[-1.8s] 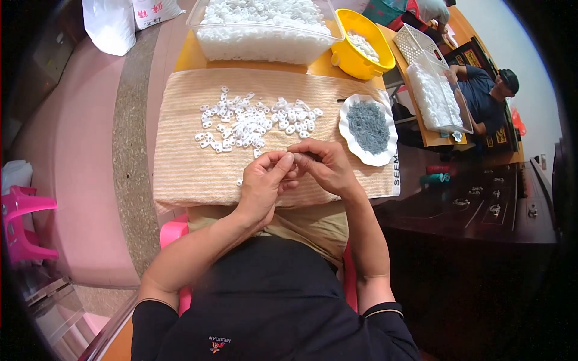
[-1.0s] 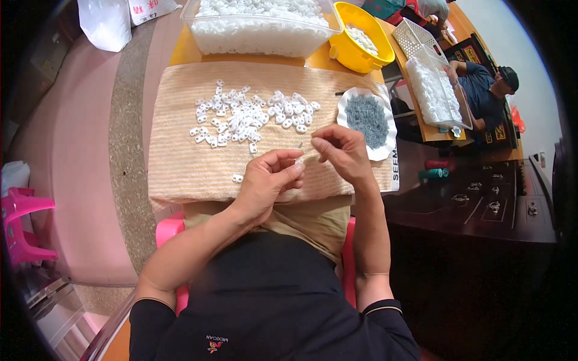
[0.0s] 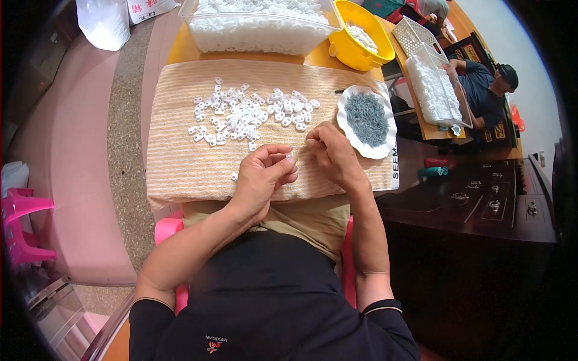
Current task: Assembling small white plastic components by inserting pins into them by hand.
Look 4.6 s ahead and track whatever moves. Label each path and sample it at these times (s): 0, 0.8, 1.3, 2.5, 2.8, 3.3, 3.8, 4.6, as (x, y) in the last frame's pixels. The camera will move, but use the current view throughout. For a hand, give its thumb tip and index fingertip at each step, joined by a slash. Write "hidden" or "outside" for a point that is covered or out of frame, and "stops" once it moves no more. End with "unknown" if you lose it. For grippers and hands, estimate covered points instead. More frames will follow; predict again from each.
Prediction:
tiny grey metal spring pin: (305, 142) (298, 154) (298, 153) stops
right hand: (313, 142)/(315, 140) (302, 155)/(304, 156) (302, 153)/(299, 158) (302, 152)/(297, 150) (301, 150)/(296, 149) (298, 150)/(294, 147) (299, 150)/(296, 147) (303, 151)/(300, 145)

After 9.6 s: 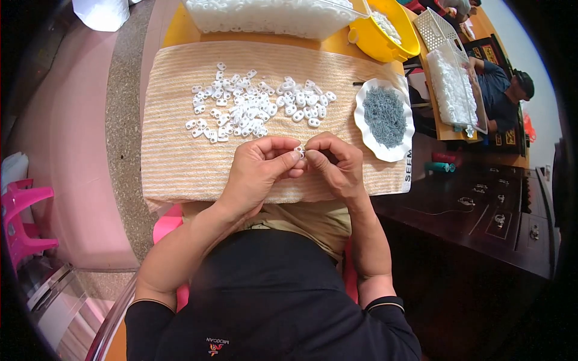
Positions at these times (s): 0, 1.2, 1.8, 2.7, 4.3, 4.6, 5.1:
right hand: (309, 153)/(307, 151) (309, 153)/(308, 153) (305, 154)/(303, 157) (312, 155)/(306, 151) (323, 140)/(323, 134) (318, 126)/(320, 118) (319, 129)/(320, 124)

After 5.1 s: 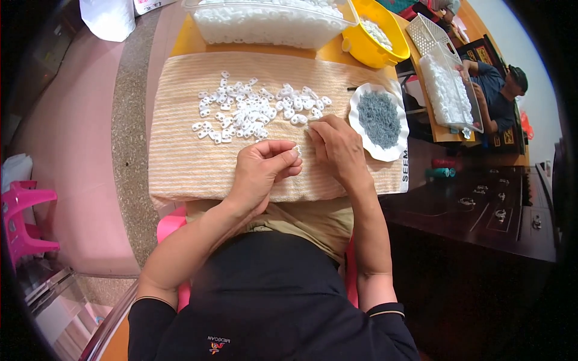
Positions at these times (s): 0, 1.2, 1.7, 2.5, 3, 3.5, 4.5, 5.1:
white plastic oval shell: (307, 128) hidden (314, 134) (310, 133) (317, 137) (317, 142) (309, 150) (306, 153)
right hand: (316, 132)/(317, 127) (321, 137)/(317, 128) (325, 135)/(320, 129) (315, 138)/(312, 127) (319, 146)/(318, 130) (320, 151)/(316, 135) (314, 161)/(307, 144) (310, 163)/(303, 148)

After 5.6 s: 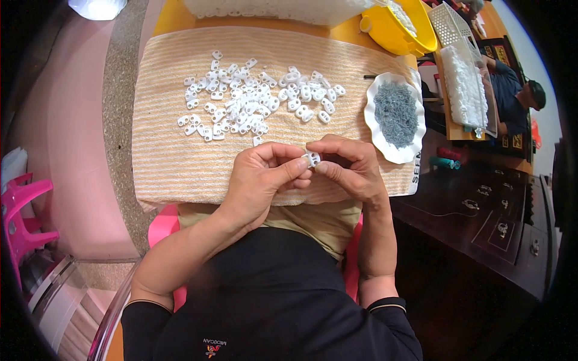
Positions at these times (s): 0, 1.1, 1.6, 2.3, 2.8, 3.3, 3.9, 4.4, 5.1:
white plastic two-hole insert: (308, 161) (314, 172) (315, 177) (323, 164) hidden hidden hidden hidden hidden
white plastic oval shell: (313, 160) (319, 172) (318, 178) (325, 165) hidden hidden hidden hidden hidden
left hand: (301, 160)/(303, 154) (308, 171)/(301, 168) (308, 175)/(303, 174) (311, 162)/(311, 166) (304, 153)/(308, 157) unknown
right hand: (317, 167)/(309, 148) (329, 183)/(314, 157) (323, 192)/(309, 166) (321, 172)/(324, 161) (425, 51)/(430, 43) (345, 139)/(343, 129) (333, 152)/(333, 146) (321, 153)/(319, 146) (325, 160)/(319, 153)

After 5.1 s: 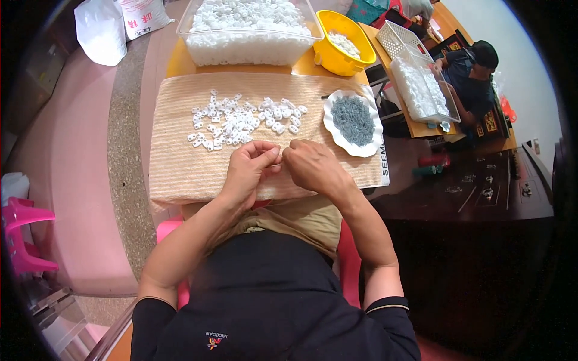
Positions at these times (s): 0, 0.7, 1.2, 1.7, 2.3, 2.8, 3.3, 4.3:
tiny grey metal spring pin: (288, 157) (289, 159) (293, 159) (300, 154) (297, 156) (299, 152) (293, 153) (290, 157)
white plastic two-hole insert: (246, 149) (246, 149) (246, 149) hidden hidden hidden (279, 152) (286, 160)
left hand: (276, 149)/(277, 148) (282, 154)/(282, 153) (287, 158)/(289, 157) (262, 148)/(253, 147) (246, 148)/(242, 145) (268, 151)/(267, 148) (276, 153)/(277, 148) (283, 158)/(285, 154)
right hand: (300, 165)/(295, 161) (296, 161)/(296, 159) (295, 161)/(296, 162) (302, 158)/(300, 157) (299, 159)/(299, 159) (301, 155)/(300, 156) (296, 154)/(294, 154) (293, 159)/(291, 160)

